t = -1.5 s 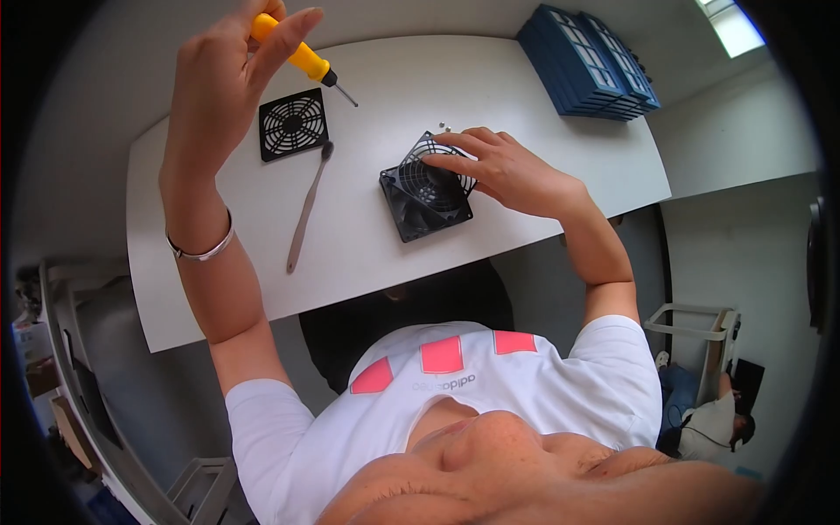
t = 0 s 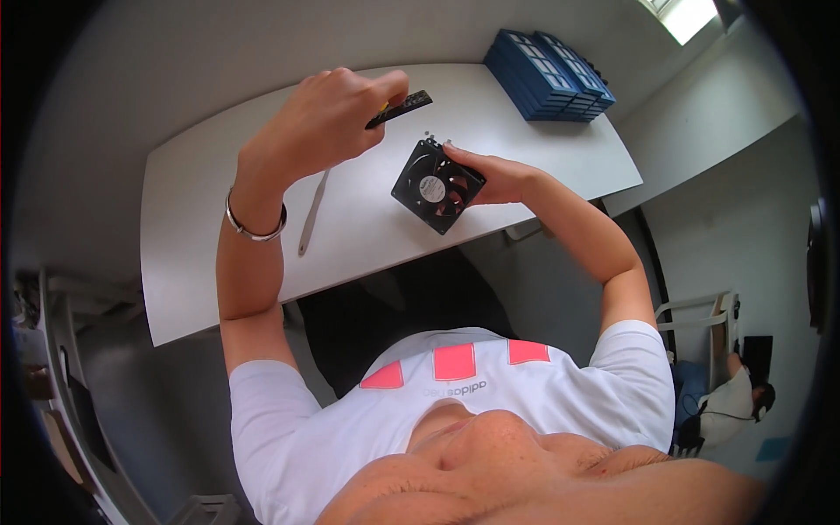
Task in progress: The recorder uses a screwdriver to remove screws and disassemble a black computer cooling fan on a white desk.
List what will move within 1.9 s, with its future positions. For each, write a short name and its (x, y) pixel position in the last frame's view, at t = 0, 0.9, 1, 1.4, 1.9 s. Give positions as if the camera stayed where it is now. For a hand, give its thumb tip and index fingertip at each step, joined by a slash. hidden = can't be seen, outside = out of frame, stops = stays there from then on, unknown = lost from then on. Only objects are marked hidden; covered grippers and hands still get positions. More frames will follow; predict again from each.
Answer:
yellow-handled screwdriver: (382, 106) (341, 154) (337, 159) (322, 179) (308, 190)
black computer cooling fan: (436, 186) (415, 195) (415, 195) (415, 195) hidden
black plastic fan grille: (398, 110) (419, 135) (423, 144) (403, 183) (405, 191)
left hand: (376, 120)/(388, 102) (386, 145)/(411, 127) (394, 155)/(417, 138) (391, 199)/(406, 186) (393, 243)/(409, 167)
right hand: (440, 146)/(418, 175) (450, 227)/(446, 161) (440, 242)/(446, 168) (430, 239)/(444, 170) unknown

